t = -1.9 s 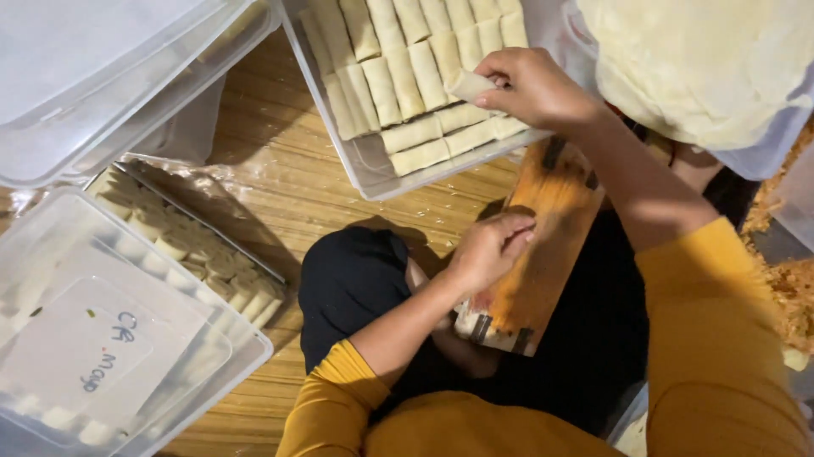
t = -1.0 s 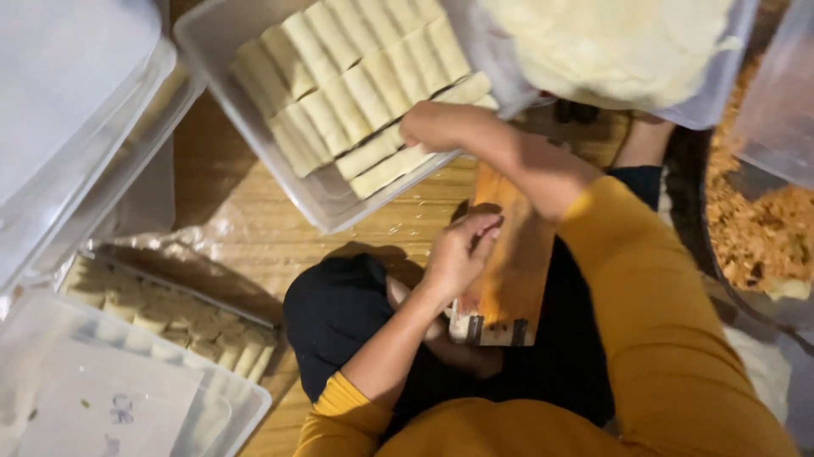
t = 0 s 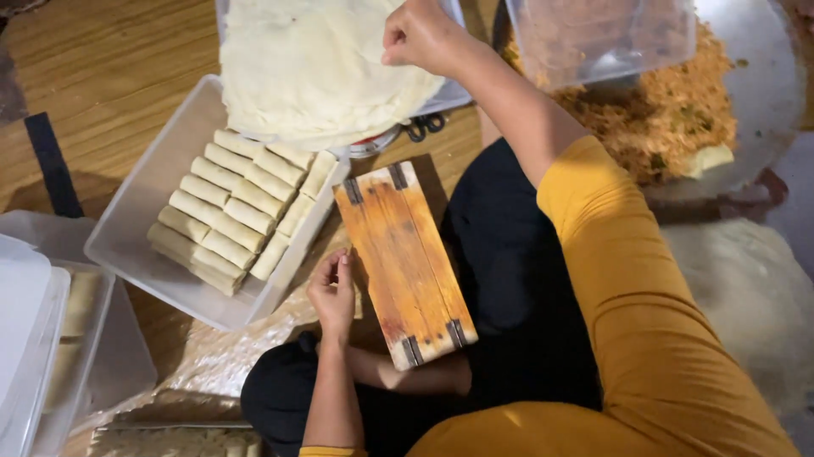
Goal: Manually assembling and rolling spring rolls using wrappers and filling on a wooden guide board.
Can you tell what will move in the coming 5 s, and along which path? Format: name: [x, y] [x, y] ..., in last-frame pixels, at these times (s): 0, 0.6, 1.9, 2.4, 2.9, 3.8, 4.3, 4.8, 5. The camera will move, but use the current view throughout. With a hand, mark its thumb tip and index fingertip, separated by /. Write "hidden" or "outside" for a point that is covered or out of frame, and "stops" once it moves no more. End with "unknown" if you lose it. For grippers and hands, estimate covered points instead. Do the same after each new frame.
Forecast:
pale spring roll wrapper: hidden hidden hidden hidden [415, 274] [432, 390] [417, 391] [426, 403] [430, 352]
left hand: [345, 260]/[343, 254] [343, 259]/[343, 249] [334, 249]/[333, 242] [384, 210]/[350, 189] [384, 304]/[374, 298] [427, 395]/[420, 364] [405, 346]/[406, 366] [420, 405]/[416, 384] [384, 361]/[388, 361]

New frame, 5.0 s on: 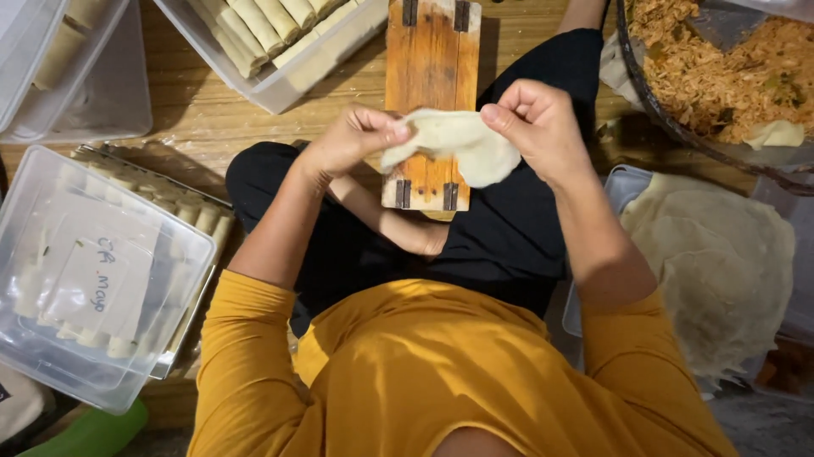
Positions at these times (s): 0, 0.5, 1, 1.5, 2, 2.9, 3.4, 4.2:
pale spring roll wrapper: [455, 142] [421, 173] [451, 133] [459, 85] [446, 60] [450, 96] stops
left hand: [405, 138]/[408, 141] [421, 121]/[432, 143] [412, 127]/[419, 112] [411, 63]/[418, 53] [415, 109]/[424, 86] [421, 142]/[419, 102] [418, 130]/[416, 106] [422, 128]/[417, 106]
right hand: [484, 115]/[496, 124] [454, 143]/[449, 142] [499, 132]/[487, 120] [510, 70]/[501, 61] [485, 101]/[473, 88] [717, 40]/[722, 31] outside [706, 36]/[698, 24]

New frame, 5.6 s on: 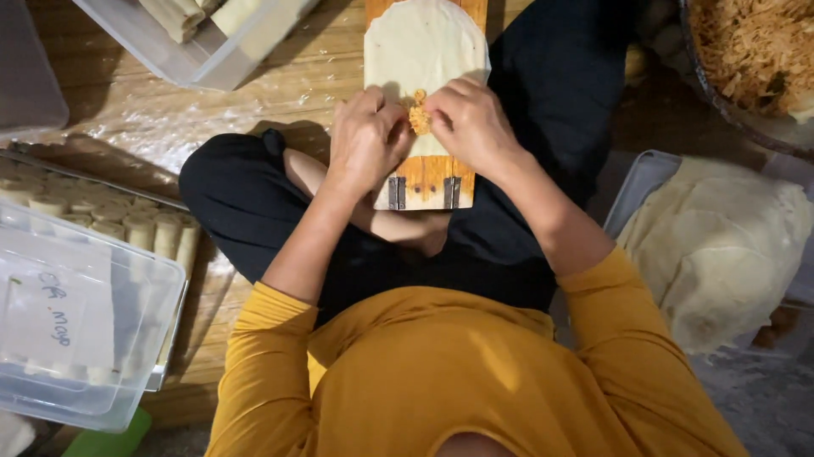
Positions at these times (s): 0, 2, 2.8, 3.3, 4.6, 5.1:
left hand: [403, 124]/[402, 115] [399, 109]/[402, 99] [391, 115]/[396, 104] [393, 134]/[392, 113] [430, 131]/[427, 126] [427, 136]/[426, 109]
right hand: [436, 115]/[433, 109] outside [440, 127]/[437, 126] [421, 139]/[419, 107] [439, 131]/[438, 128] [525, 102]/[540, 107]

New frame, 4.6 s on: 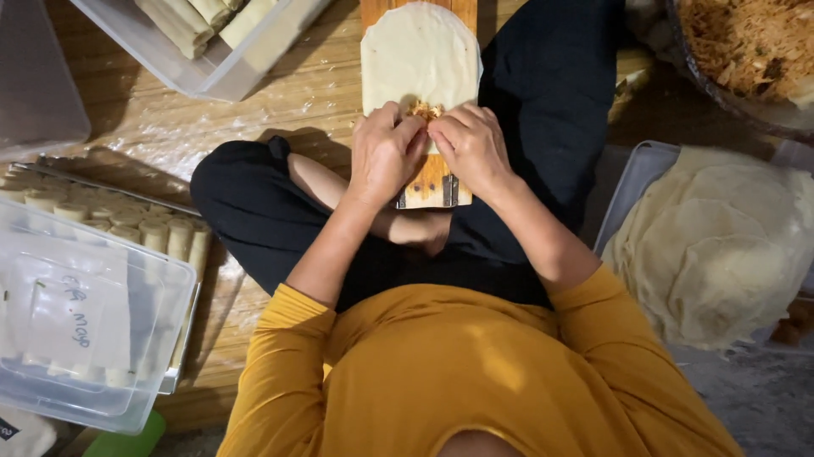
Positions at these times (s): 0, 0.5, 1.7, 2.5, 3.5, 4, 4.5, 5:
pale spring roll wrapper: [421, 74] [420, 73] [421, 72] [426, 71] [424, 68] [410, 67] stops
left hand: [425, 132]/[421, 128] [421, 137]/[419, 110] [425, 137]/[421, 130] [401, 109]/[397, 105] [452, 153]/[452, 113] [440, 149]/[446, 106] [436, 151]/[435, 107] [402, 136]/[351, 97]
right hand: [434, 132]/[432, 129] [513, 100]/[527, 104] [435, 139]/[436, 136] [449, 114]/[451, 99] [456, 142]/[486, 108] [437, 183]/[464, 146] [445, 185]/[466, 157] [434, 122]/[432, 119]

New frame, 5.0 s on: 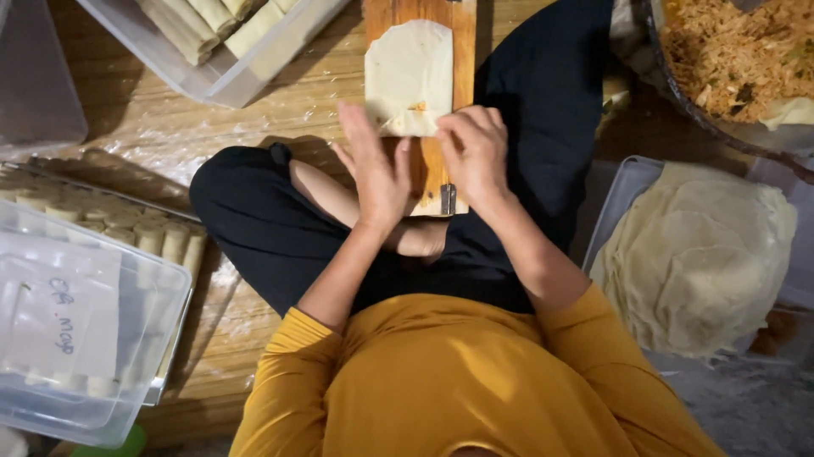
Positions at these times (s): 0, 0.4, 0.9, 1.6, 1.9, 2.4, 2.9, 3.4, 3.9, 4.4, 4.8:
pale spring roll wrapper: [410, 79] [405, 74] [405, 78] [409, 78] [408, 75] [426, 81] [428, 77] [424, 78] [410, 78] [412, 82] [427, 84]
left hand: [405, 143]/[356, 104] [371, 129]/[366, 138] [411, 140]/[407, 130] [418, 140]/[410, 117] [426, 134]/[410, 108] [438, 142]/[424, 121] [432, 142]/[421, 119] [426, 138]/[425, 128] [419, 144]/[415, 122] [421, 145]/[419, 121] [419, 149]/[420, 131]
right hand: [438, 130]/[436, 126] [388, 129]/[392, 130] [392, 87]/[403, 59] [414, 77]/[412, 52] [411, 70]/[414, 74] [438, 38]/[438, 38] [445, 146]/[450, 125] [442, 101]/[442, 99] [416, 68]/[420, 79] [415, 70]/[419, 76] [437, 153]/[441, 126]

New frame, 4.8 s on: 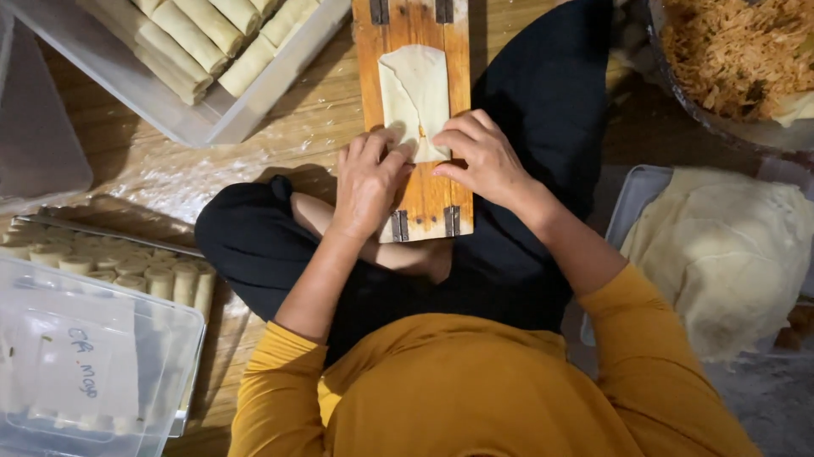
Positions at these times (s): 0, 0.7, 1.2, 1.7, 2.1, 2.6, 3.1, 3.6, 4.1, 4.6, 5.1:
pale spring roll wrapper: [416, 104] [418, 99] [417, 95] [421, 83] [432, 54] [427, 67] [407, 101] [405, 112] [375, 75] outside outside
left hand: [412, 167]/[411, 150] [407, 126]/[400, 126] [394, 104]/[387, 108] [408, 104]/[403, 70] [405, 33]/[400, 24] [400, 54]/[399, 33] [400, 125]/[394, 70] [401, 98]/[376, 65] [382, 76]/[367, 52] outside outside
right hand: [430, 169]/[433, 143] [447, 120]/[438, 125] [450, 106]/[441, 100] [452, 94]/[442, 65] [449, 32]/[451, 37] [447, 61]/[441, 35] [407, 133]/[403, 83] [407, 120]/[402, 92] [391, 97]/[406, 60] [420, 106]/[426, 65] [434, 124]/[436, 86]

